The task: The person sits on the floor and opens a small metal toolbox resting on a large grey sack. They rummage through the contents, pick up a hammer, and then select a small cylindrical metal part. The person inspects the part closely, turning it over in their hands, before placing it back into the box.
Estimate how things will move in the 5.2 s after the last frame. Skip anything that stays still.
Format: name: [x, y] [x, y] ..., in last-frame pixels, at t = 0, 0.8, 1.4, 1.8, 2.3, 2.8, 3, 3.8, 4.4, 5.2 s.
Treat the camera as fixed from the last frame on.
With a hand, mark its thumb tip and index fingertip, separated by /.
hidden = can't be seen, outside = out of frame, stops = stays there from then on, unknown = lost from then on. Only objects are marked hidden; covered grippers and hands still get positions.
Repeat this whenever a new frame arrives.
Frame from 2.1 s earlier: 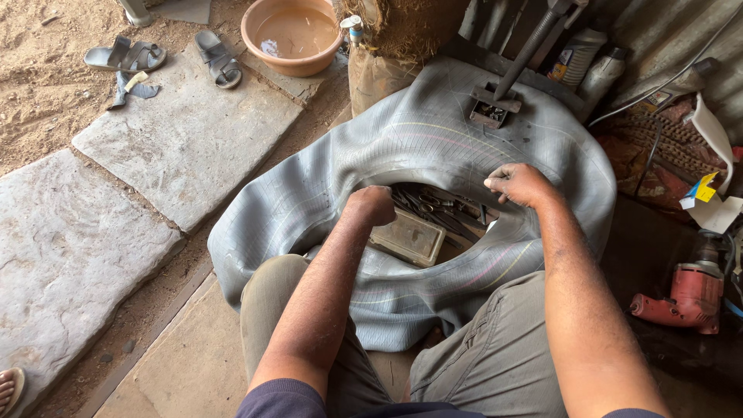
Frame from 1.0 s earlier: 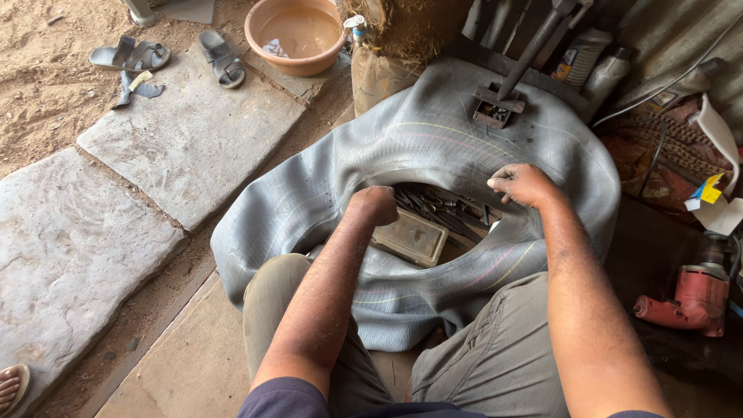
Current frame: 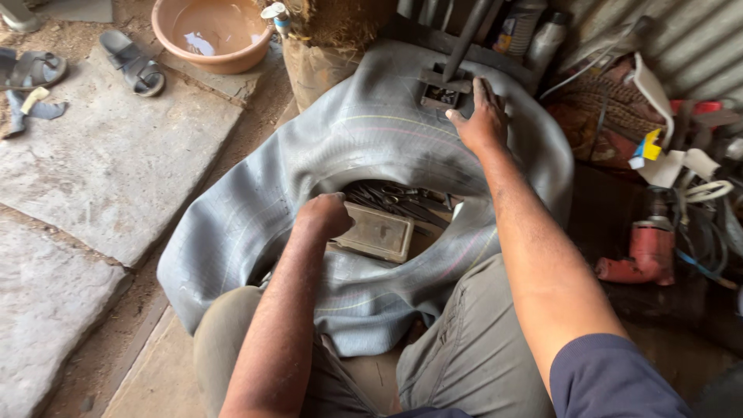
left hand: [347, 219]/[342, 202] [349, 223]/[340, 205] [345, 224]/[337, 207] [344, 223]/[340, 204] [348, 224]/[341, 207] [338, 222]/[342, 219] [345, 218]/[348, 216] [344, 218]/[339, 203] stops
right hand: [449, 115]/[481, 76] [445, 113]/[467, 80] [438, 116]/[489, 69] [440, 114]/[470, 80] [442, 114]/[471, 82] [442, 117]/[485, 70] [450, 118]/[482, 76] [511, 84]/[521, 67] [522, 91]/[485, 99] [469, 123]/[472, 122]

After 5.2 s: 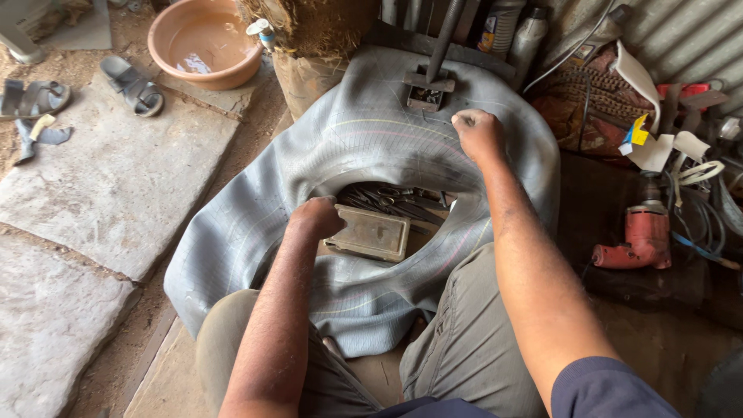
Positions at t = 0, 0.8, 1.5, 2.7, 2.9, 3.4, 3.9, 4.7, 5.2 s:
left hand: [341, 222]/[333, 206] [342, 218]/[342, 218] [338, 217]/[338, 214] [338, 222]/[331, 207] stops
right hand: [454, 120]/[458, 119] [448, 131]/[453, 128] [442, 127]/[446, 125] [435, 130]/[440, 128] [433, 132]/[440, 128] [428, 130]/[437, 114] [425, 111]/[460, 62] [431, 113]/[449, 77] [434, 119]/[468, 80]

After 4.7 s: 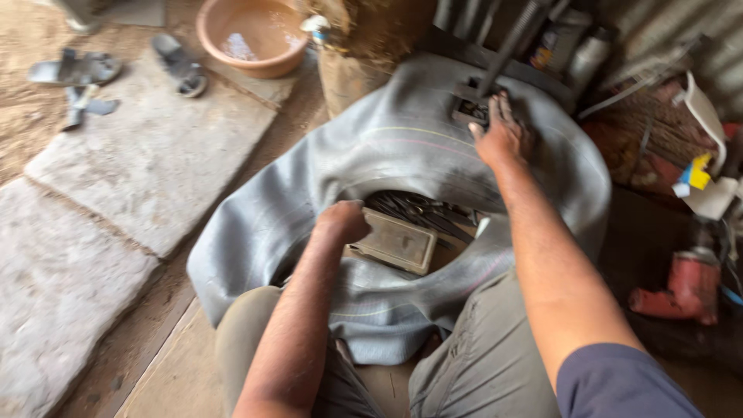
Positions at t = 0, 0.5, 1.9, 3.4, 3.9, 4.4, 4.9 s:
small metal toolbox with hinged lid: [396, 242] [396, 242] [396, 242] [396, 242] [396, 242] [392, 238] [391, 226]
left hand: [366, 227]/[359, 214] [363, 225]/[359, 213] [379, 172]/[366, 151] [354, 197]/[330, 189] [373, 208]/[345, 186] [373, 213]/[351, 195] [368, 215]/[356, 207]
right hand: [472, 128]/[496, 94] [475, 135]/[515, 99] [395, 187]/[376, 175] [414, 210]/[418, 206] [405, 316]/[413, 299] [388, 285]/[403, 266] [422, 222]/[425, 201]

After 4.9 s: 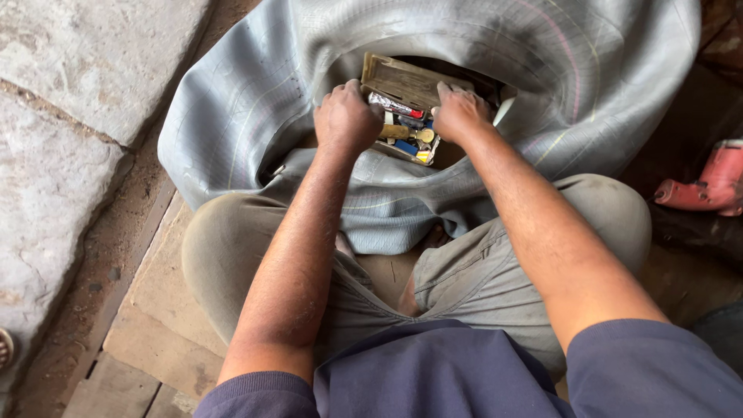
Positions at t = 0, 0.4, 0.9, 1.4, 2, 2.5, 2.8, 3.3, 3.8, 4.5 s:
wooden-handled hammer tool: [396, 131] [396, 131] [391, 131] [388, 91] [323, 41] [327, 36] [332, 37] [336, 39] [318, 38] [350, 34]
red and silver glue tube: [396, 107] [396, 107] [396, 107] [396, 107] [396, 107] [398, 109] [393, 120] [389, 109] [392, 52] [320, 26]
left hand: [374, 105]/[357, 94] [379, 99]/[358, 77] [376, 100]/[352, 76] [386, 82]/[353, 68] [352, 47]/[341, 50] [355, 50]/[346, 53] [359, 48]/[349, 52] [363, 50]/[353, 57] [347, 29]/[339, 36] [376, 40]/[350, 27]
right hand: [439, 109]/[444, 80] [423, 118]/[424, 97] [409, 128]/[411, 115] [393, 117]/[402, 98] [411, 136]/[411, 136] [417, 119]/[414, 125] [403, 135]/[413, 134] [413, 118]/[412, 118] [405, 74]/[398, 70] [422, 133]/[416, 127]

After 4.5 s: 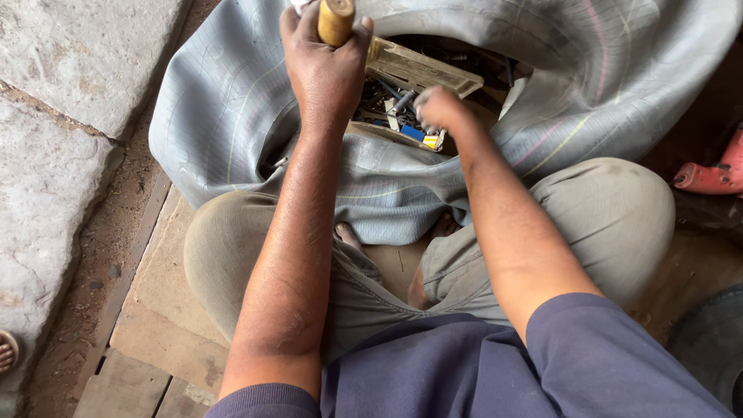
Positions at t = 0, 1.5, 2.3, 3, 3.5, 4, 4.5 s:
wooden-handled hammer tool: [336, 23] [332, 24] [336, 22] [335, 25] [339, 22] [342, 29] [333, 46]
red and silver glue tube: [302, 6] [298, 12] [300, 10] [300, 17] [302, 13] [306, 10] [305, 20]
left hand: [367, 21]/[337, 6] [359, 23]/[332, 17] [362, 26]/[332, 19] [362, 29]/[334, 22] [364, 29]/[337, 22] [369, 24]/[337, 13] [365, 36]/[335, 26]
right hand: [421, 115]/[414, 108] [409, 99]/[406, 89] [415, 122]/[417, 114] [406, 127]/[406, 114] [424, 124]/[418, 112] [430, 108]/[429, 102] [433, 125]/[428, 121]

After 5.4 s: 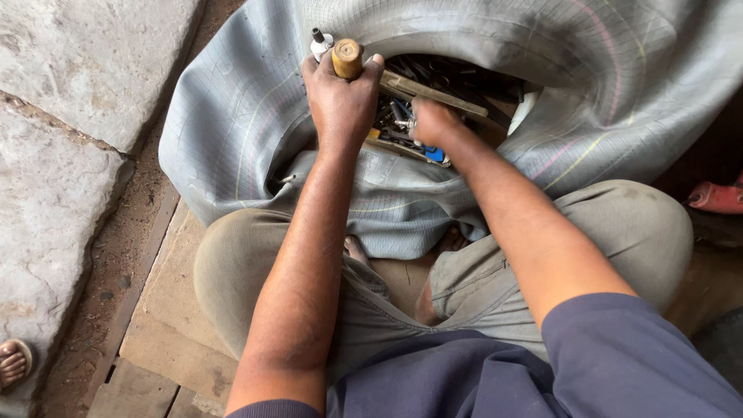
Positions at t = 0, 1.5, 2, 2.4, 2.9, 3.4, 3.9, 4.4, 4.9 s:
small metal toolbox with hinged lid: [418, 118] [418, 118] [418, 118] [415, 117] [422, 114] [425, 160] stops
wooden-handled hammer tool: [347, 60] [423, 100] [387, 145] [387, 145] hidden hidden hidden hidden hidden
red and silver glue tube: [322, 49] [302, 77] [315, 74] [321, 72] [417, 120] hidden hidden hidden hidden
small cylindrical metal part: [407, 123] hidden hidden [478, 96] [476, 89] [463, 92] [439, 98] [441, 92] [430, 92]
left hand: [377, 59]/[353, 55] [353, 57]/[320, 59] [360, 64]/[342, 62] [363, 68]/[346, 61] [409, 98]/[404, 89] [376, 74]/[351, 62] [400, 55]/[416, 63] [421, 107]/[421, 73] [422, 104]/[418, 42]
right hand: [417, 131]/[414, 119] [462, 106]/[460, 110] [459, 131]/[464, 131] [466, 99]/[480, 86] [470, 94]/[485, 82] [489, 123]/[470, 125] [445, 85]/[434, 82] [473, 80]/[465, 72] [448, 111]/[424, 106]

